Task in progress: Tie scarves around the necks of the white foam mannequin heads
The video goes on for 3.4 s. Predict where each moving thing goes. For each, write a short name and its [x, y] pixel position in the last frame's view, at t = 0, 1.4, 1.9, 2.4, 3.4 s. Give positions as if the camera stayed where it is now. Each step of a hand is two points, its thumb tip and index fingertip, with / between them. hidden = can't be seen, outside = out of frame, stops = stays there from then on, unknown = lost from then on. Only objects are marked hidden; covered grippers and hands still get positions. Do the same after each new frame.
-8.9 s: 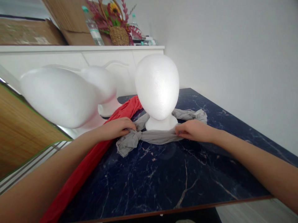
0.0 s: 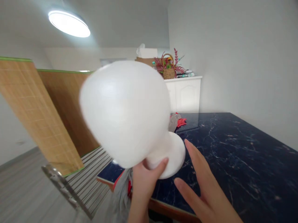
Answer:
white foam mannequin head: [130, 118] [222, 130] stops
grey scarf: [122, 192] hidden hidden [162, 132] [204, 163]
right hand: [180, 181]/[187, 147] [236, 184]/[228, 162] [233, 179]/[225, 164] [235, 188]/[228, 160] [192, 135]/[188, 124]

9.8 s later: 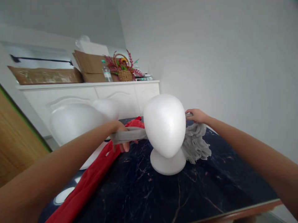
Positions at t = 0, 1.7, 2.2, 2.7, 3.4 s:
grey scarf: [192, 139] [168, 189] [169, 187] [167, 182] [157, 172]
right hand: [185, 120]/[184, 116] [159, 177]/[157, 166] [170, 169]/[167, 170] [173, 168]/[175, 171] [184, 167]/[179, 157]

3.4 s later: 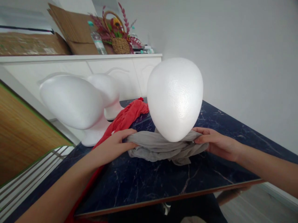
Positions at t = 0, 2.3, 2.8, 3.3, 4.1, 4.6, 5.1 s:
white foam mannequin head: [175, 104] [175, 104] [176, 110] [199, 64] [190, 80] stops
grey scarf: [165, 149] [187, 170] [186, 168] [201, 130] [209, 126] [222, 113] [197, 99]
right hand: [195, 143]/[188, 135] [192, 143]/[199, 152] [186, 143]/[186, 124] [200, 96]/[197, 85] unknown

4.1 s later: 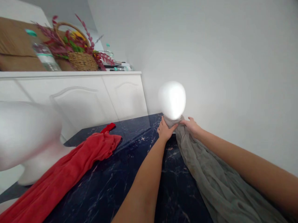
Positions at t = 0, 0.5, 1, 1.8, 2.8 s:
white foam mannequin head: [172, 104] [173, 102] [173, 105] [159, 117] [159, 117]
grey scarf: [205, 167] [219, 147] [184, 126] stops

